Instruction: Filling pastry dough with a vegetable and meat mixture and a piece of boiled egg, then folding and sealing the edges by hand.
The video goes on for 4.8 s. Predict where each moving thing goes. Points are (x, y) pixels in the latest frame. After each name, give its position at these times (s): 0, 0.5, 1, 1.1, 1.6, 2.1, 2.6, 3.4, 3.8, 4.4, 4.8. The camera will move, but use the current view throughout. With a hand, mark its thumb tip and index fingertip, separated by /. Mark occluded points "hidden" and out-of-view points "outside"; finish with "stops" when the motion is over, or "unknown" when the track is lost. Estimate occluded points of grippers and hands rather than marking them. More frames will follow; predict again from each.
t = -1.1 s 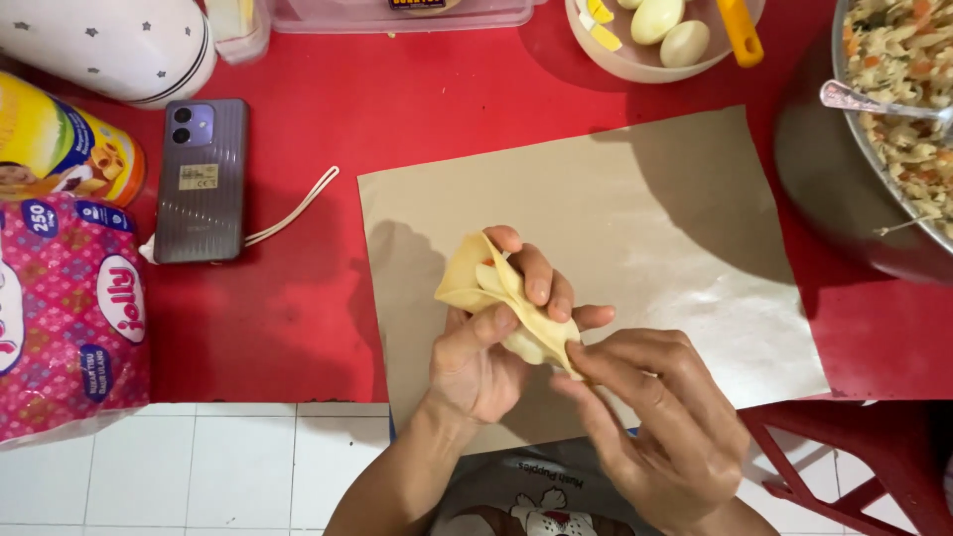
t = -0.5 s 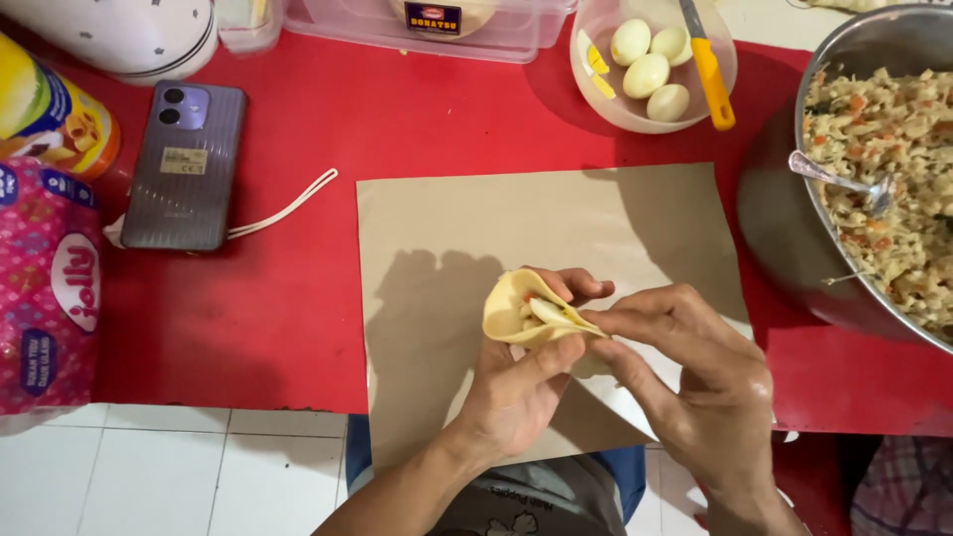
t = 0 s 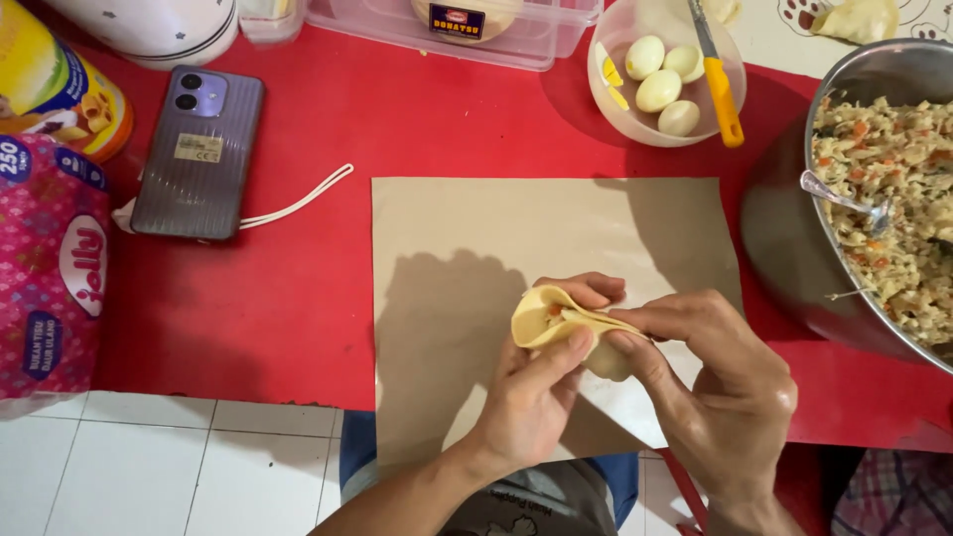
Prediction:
filled pastry dough: (572, 326) (571, 334) (580, 340) (579, 339) (578, 334) (587, 334) (583, 327) (558, 308) (566, 293) (577, 302) (577, 308)
left hand: (585, 334)/(597, 309) (579, 326)/(581, 320) (581, 327)/(588, 325) (580, 329)/(586, 328) (560, 313)/(572, 312) (557, 328)/(585, 310) (542, 309)/(560, 315) (533, 296)/(538, 271) (562, 300)/(540, 255) (572, 310)/(549, 261) (576, 324)/(553, 262)
right hand: (612, 333)/(620, 317) (603, 335)/(610, 323) (602, 329)/(602, 324) (599, 328)/(601, 325) (585, 335)/(590, 316) (585, 328)/(591, 321) (569, 315)/(567, 317) (610, 335)/(620, 302) (699, 319)/(662, 292) (657, 335)/(666, 329) (641, 356)/(657, 335)

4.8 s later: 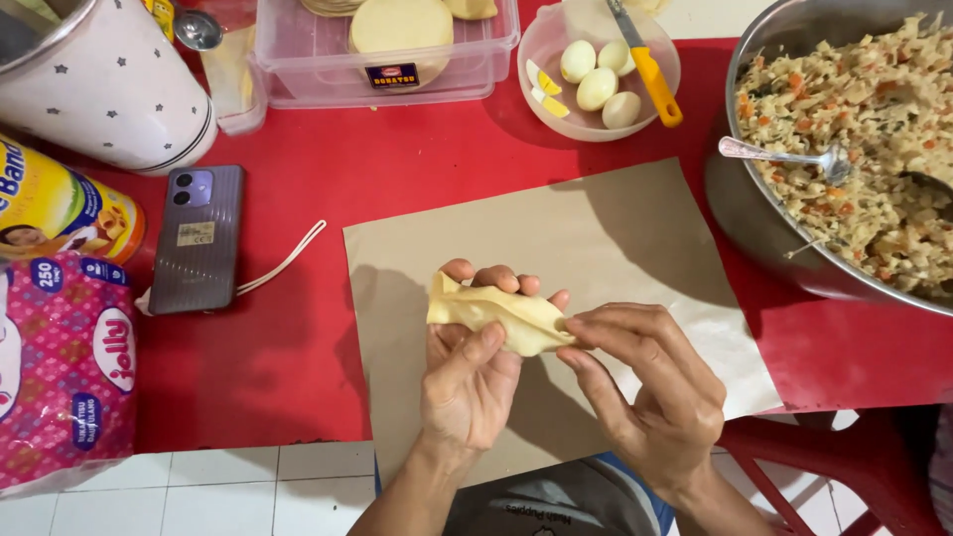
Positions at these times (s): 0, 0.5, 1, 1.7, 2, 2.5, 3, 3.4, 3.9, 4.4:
filled pastry dough: (499, 313) (506, 315) (548, 316) (539, 304) (526, 305) (499, 290) (522, 287) (526, 288) (533, 279) (535, 294)
left hand: (501, 328)/(471, 275) (508, 320)/(487, 271) (532, 325)/(534, 279) (561, 333)/(558, 298) (552, 326)/(561, 293) (464, 301)/(481, 268) (480, 299)/(502, 272) (477, 294)/(502, 269) (483, 296)/(516, 269) (488, 296)/(518, 263)
right hand: (567, 347)/(578, 325) (571, 342)/(581, 326) (555, 298)/(557, 290) (515, 315)/(521, 291) (509, 302)/(524, 304) (561, 319)/(556, 257) (575, 300)/(581, 290) (583, 311)/(588, 292) (590, 315)/(591, 265) (557, 330)/(569, 267)

